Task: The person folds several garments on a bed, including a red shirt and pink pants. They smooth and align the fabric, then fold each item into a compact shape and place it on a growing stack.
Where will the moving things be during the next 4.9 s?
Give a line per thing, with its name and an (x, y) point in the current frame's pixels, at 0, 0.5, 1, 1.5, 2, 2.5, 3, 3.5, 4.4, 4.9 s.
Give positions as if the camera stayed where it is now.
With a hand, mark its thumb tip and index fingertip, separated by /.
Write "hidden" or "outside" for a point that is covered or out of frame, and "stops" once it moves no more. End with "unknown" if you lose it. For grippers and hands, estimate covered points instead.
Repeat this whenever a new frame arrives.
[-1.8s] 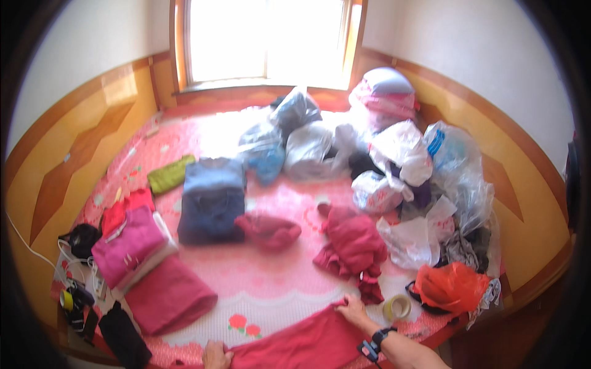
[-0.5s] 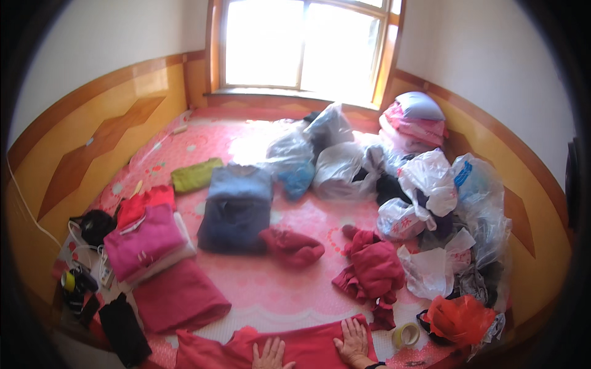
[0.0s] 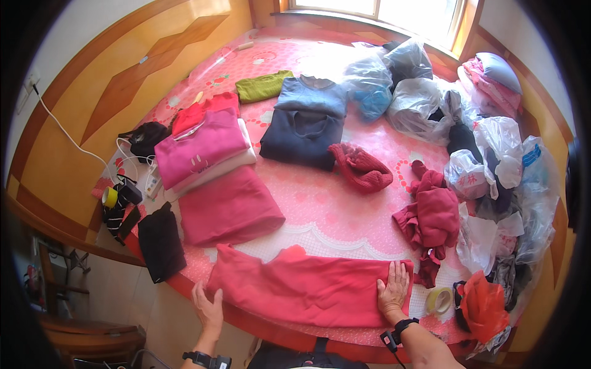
coral red pants: (309, 291) (309, 289) (307, 290) (311, 290) (307, 290) (304, 289) (300, 289) (306, 289) (314, 287) (348, 290)
left hand: (221, 292)/(205, 281) (222, 278)/(211, 273) (213, 279)/(202, 273) (236, 273)/(230, 253) (218, 258)/(219, 266) (215, 261)/(215, 256) (200, 259)/(201, 253) (242, 268)/(236, 248) (215, 279)/(201, 269) (318, 288)/(318, 270)

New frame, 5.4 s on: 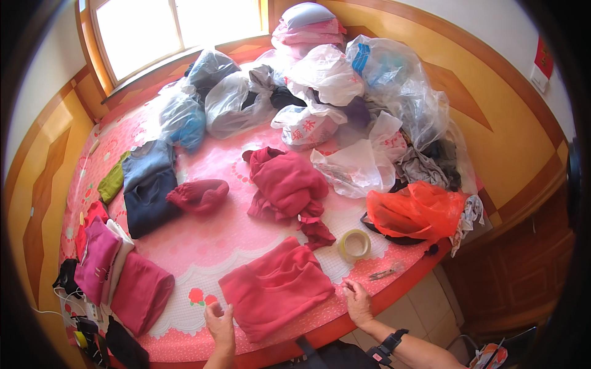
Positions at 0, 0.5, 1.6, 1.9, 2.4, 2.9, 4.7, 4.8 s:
coral red pants: (275, 288) (271, 294) (271, 303) (270, 305) (274, 305) (264, 317) (201, 328) (197, 328)
left hand: (231, 304)/(222, 303) (244, 312)/(238, 310) (264, 318)/(244, 297) (262, 316)/(244, 295) (242, 320)/(228, 314) (236, 345)/(236, 346) (190, 326)/(185, 311) (181, 323)/(177, 309)
right hand: (344, 288)/(347, 281) (313, 280)/(321, 269) (294, 295)/(290, 268) (292, 293)/(288, 266) (279, 360)/(269, 336) (291, 367)/(279, 348) (243, 348)/(241, 334) (244, 348)/(239, 335)

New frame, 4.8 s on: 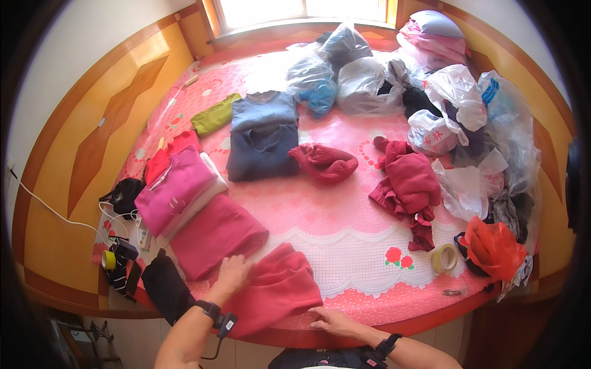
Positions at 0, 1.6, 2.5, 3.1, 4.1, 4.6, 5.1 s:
coral red pants: (272, 292) (276, 333) stops
dark pink pants: (408, 183) (408, 183) (448, 131) (340, 283) (366, 289) (379, 259) (304, 294)
left hand: (250, 281)/(251, 266) (308, 306)/(302, 282) (313, 300)/(305, 280) (299, 289)/(305, 287) (383, 268)/(358, 247) (336, 201)/(338, 199) (209, 274)/(220, 265)
right hand: (310, 324)/(309, 309) (402, 242)/(408, 228) (470, 133)/(465, 126) (381, 337)/(375, 332) (377, 362)/(377, 358) (422, 323)/(424, 304) (370, 342)/(370, 335)

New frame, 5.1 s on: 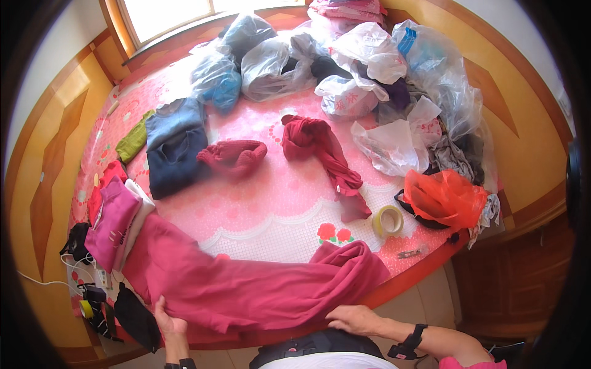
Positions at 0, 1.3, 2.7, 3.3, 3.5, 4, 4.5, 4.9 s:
dark pink pants: (254, 291) (283, 295) (274, 290) (273, 290) (278, 288) (292, 287) stops
left hand: (159, 294)/(166, 283) (150, 285)/(147, 279) (161, 296)/(155, 294) (233, 314)/(231, 310) (233, 314)/(230, 310) (230, 311)/(227, 308) (229, 312)/(225, 309) (229, 310)/(223, 303)
right hand: (330, 325)/(328, 317) (383, 290)/(386, 287) (410, 258)/(411, 251) (341, 299)/(345, 281) (388, 290)/(396, 280) (417, 261)/(415, 250) (414, 250)/(415, 248) (406, 272)/(405, 273)

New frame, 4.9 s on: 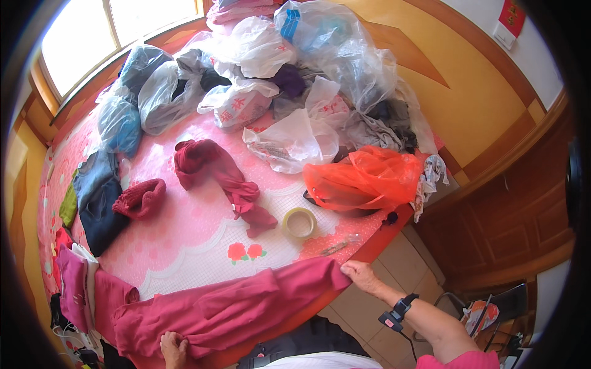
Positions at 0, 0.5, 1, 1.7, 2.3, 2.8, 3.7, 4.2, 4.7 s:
roll of tape: (299, 224) (299, 224) (299, 224) (299, 224) (299, 224) (297, 213) (292, 208) stops
small metal thread snips: (338, 246) (331, 243) (368, 215) (365, 228) (358, 231) stops
right hand: (343, 269)/(343, 269) (342, 247)/(344, 238) (372, 220)/(375, 216) (375, 234)/(373, 219) (345, 247)/(346, 239) (309, 227)/(309, 214) (329, 287)/(339, 275) (381, 232)/(380, 234) (336, 251)/(343, 249)

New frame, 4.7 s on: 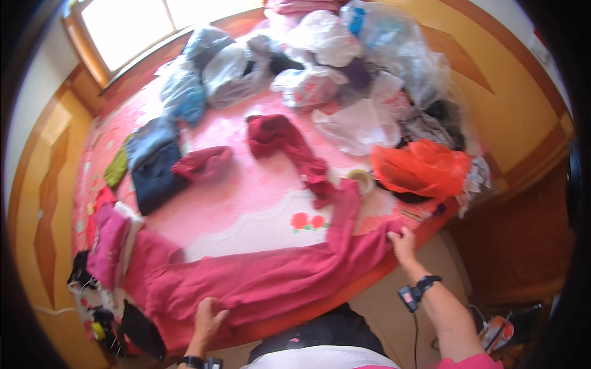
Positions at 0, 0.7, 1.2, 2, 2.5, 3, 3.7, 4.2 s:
dark pink pants: (268, 280) (266, 278) (268, 279) (277, 279) (287, 279) (286, 279) (279, 278) (268, 277)
left hand: (227, 312)/(217, 302) (222, 318)/(223, 310) (218, 323)/(216, 315) (216, 323)/(217, 313) (214, 321)/(215, 313) (214, 321)/(214, 312) (218, 324)/(218, 316) (207, 328)/(200, 314)
right hand: (388, 234)/(394, 233) (406, 235)/(411, 227) (341, 217)/(354, 213) (409, 234)/(411, 231) (415, 208)/(416, 203) (411, 217)/(413, 216) (401, 236)/(413, 228) (429, 203)/(431, 203)

